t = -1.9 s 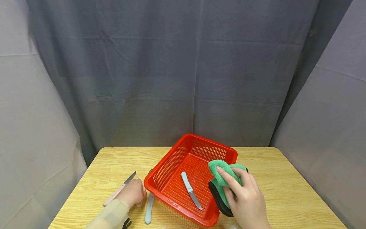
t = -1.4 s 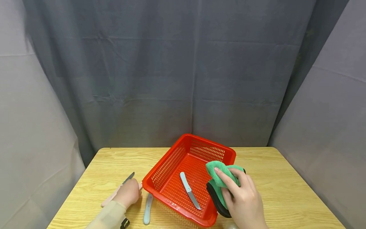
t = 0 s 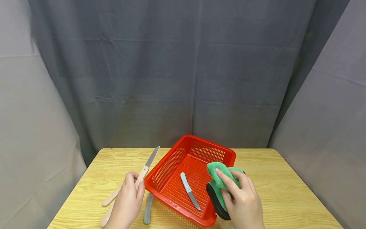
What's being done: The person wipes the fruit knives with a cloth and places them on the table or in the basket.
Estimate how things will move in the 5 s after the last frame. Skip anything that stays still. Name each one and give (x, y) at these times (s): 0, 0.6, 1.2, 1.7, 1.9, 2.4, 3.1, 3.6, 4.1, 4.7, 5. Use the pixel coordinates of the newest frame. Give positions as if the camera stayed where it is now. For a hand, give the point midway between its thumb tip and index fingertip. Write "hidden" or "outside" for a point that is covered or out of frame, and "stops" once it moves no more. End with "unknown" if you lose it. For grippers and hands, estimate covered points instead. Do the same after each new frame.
green cloth with black edging: (221, 184) (217, 188) (210, 191) (209, 191) (211, 190) (221, 185) (216, 183) (208, 184) (214, 183) (219, 181) (207, 186)
pink-handled fruit knife: (145, 169) (167, 181) (182, 184) (186, 187) (187, 187) (185, 186) (182, 180) (184, 180) stops
left hand: (148, 177) (167, 189) (179, 193) (184, 192) (184, 192) (183, 190) (179, 186) (182, 185) stops
right hand: (224, 177) (219, 180) (209, 187) (208, 187) (211, 186) (222, 178) (216, 178) (209, 178) (214, 176) (221, 175) (209, 180)

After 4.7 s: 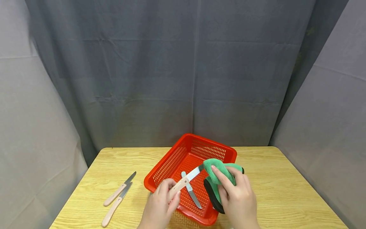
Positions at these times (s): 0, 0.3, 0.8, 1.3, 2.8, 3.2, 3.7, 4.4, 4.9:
green cloth with black edging: (220, 179) (208, 185) (203, 189) (216, 182) (215, 183) (223, 179) (222, 181) (221, 181) (216, 183)
right hand: (221, 173) (209, 179) (201, 185) (216, 176) (215, 177) (224, 174) (225, 173) (223, 174) (218, 177)

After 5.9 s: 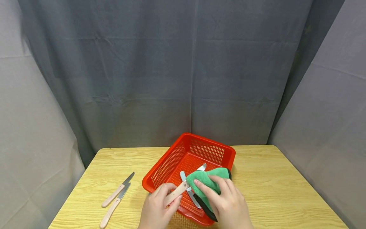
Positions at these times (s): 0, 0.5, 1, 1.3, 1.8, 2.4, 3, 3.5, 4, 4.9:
green cloth with black edging: (206, 188) (218, 183) (214, 185) (205, 190) (210, 189) (224, 183) (207, 190) (208, 190) (216, 185) (226, 182)
right hand: (205, 186) (217, 176) (213, 181) (202, 189) (207, 183) (222, 175) (206, 186) (205, 183) (217, 179) (227, 174)

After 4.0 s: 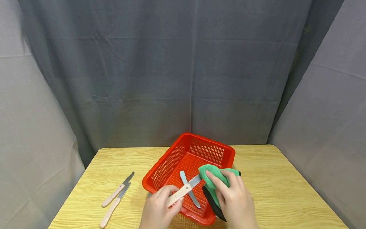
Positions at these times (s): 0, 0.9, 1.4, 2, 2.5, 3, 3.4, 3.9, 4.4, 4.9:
green cloth with black edging: (216, 185) (225, 181) (226, 181) (224, 182) stops
pink-handled fruit knife: (188, 187) (185, 185) (180, 175) (184, 179) (186, 184) (187, 185) (185, 194) stops
left hand: (185, 193) (183, 191) (179, 179) (186, 180) (188, 185) (188, 185) (187, 185) (181, 177) (152, 170) (147, 189)
right hand: (216, 178) (226, 173) (226, 173) (226, 174) (226, 174) (225, 174) (225, 174) (225, 174) (226, 174) (224, 177)

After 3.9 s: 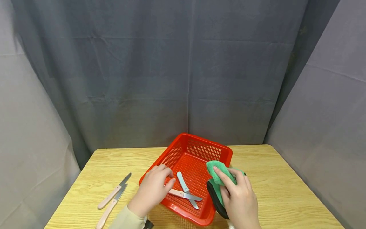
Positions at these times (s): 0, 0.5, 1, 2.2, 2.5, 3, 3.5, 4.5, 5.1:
green cloth with black edging: (221, 183) (221, 182) (219, 183) (219, 183) (220, 183) (220, 183) (221, 183) (209, 186) (201, 187)
light-blue-handled fruit knife: hidden (147, 200) (147, 200) (145, 198) (140, 195) (126, 178) (130, 174) (174, 180) (180, 182)
left hand: (179, 178) (149, 171) (144, 190) (148, 204) (144, 198) (128, 183) (133, 182) (174, 187) (178, 188)
right hand: (223, 174) (223, 174) (222, 177) (222, 176) (223, 176) (223, 177) (224, 176) (209, 181) (199, 185)

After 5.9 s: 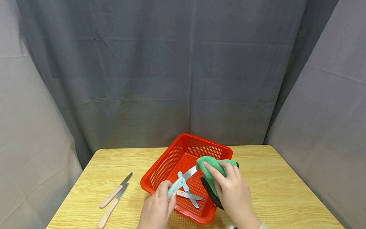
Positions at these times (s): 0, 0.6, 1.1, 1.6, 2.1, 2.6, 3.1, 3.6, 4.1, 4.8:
green cloth with black edging: (214, 176) (208, 181) (199, 185) (207, 180) (217, 176) (202, 185) (207, 183) (216, 179) (218, 179) (211, 182)
right hand: (213, 170) (206, 176) (196, 181) (206, 176) (215, 169) (198, 183) (204, 180) (215, 173) (218, 172) (211, 177)

